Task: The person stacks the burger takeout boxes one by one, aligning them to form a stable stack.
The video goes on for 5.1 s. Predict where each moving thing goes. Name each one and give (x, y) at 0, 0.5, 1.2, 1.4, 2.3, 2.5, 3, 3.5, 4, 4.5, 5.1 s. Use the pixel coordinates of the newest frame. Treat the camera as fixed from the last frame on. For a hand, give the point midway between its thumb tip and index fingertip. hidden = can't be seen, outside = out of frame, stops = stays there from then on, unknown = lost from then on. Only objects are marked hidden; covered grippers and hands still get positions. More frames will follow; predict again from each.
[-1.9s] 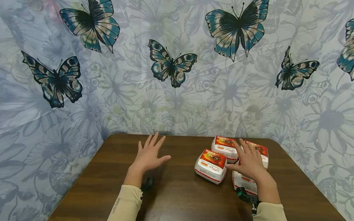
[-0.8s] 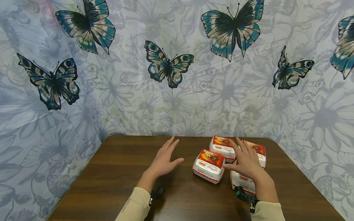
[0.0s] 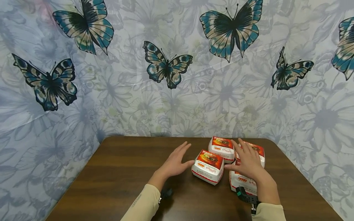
red and white burger box: (208, 167) (208, 167) (209, 167) (209, 167) (206, 167) (202, 167) (194, 167) (190, 166) (188, 166) (186, 168) (186, 168)
left hand: (192, 153) (203, 157) (206, 160) (207, 160) (201, 162) (198, 163) (189, 163) (185, 164) (184, 164) (183, 163) (181, 162)
right hand: (228, 154) (228, 154) (229, 154) (230, 155) (232, 156) (233, 157) (232, 158) (234, 158) (245, 167) (254, 173) (255, 176)

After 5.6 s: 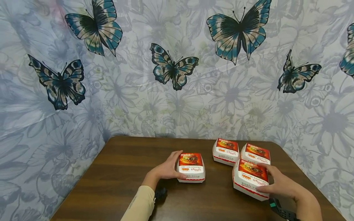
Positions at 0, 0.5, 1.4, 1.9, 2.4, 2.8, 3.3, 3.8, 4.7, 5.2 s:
red and white burger box: (251, 179) (240, 172) (222, 153) (210, 151) (202, 153) (199, 154) (195, 156) stops
left hand: (185, 164) (186, 165) (186, 164) (186, 164) (185, 163) (186, 164) (188, 163) (188, 163) (188, 148) (189, 151)
right hand: (260, 175) (248, 169) (229, 152) (218, 150) (210, 151) (207, 152) (203, 153) stops

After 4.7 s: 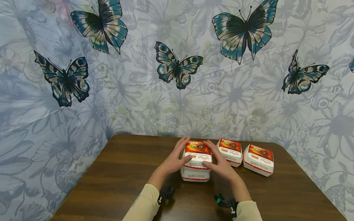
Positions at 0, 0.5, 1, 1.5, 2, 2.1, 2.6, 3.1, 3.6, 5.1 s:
red and white burger box: (230, 152) (230, 152) (230, 152) (230, 152) (230, 152) (230, 152) (228, 152) (227, 153) (227, 154) (227, 137)
right hand: (204, 152) (204, 152) (213, 146) (229, 139) (230, 147) (231, 148) (232, 151) (233, 153) (232, 153) (237, 137)

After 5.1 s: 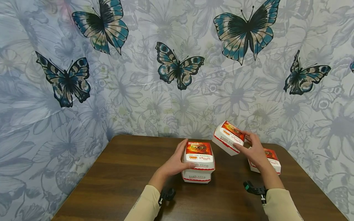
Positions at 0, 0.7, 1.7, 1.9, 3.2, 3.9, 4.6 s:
red and white burger box: (229, 138) (219, 135) (203, 142) (202, 143) (200, 144) stops
left hand: (192, 151) (191, 150) (191, 150) (191, 150) (188, 141) stops
right hand: (239, 138) (229, 135) (213, 141) (212, 141) stops

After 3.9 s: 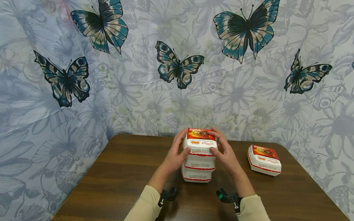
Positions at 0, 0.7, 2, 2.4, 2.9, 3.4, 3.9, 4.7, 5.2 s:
red and white burger box: (264, 160) (264, 160) (264, 160) (264, 160) (264, 160) (264, 160) (262, 159) (256, 158) (254, 159)
right hand: (210, 140) (210, 140) (243, 136) (261, 136) (273, 140) (277, 148) (274, 154) (266, 159) (261, 160)

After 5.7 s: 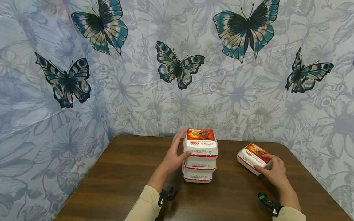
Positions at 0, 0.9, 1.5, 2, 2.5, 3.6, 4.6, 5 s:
red and white burger box: (254, 158) (249, 157) (247, 145) (246, 136) (239, 132) (211, 127) (204, 128) (203, 128)
right hand: (260, 162) (257, 158) (257, 147) (257, 140) (251, 136) (224, 126) (216, 125) (216, 125)

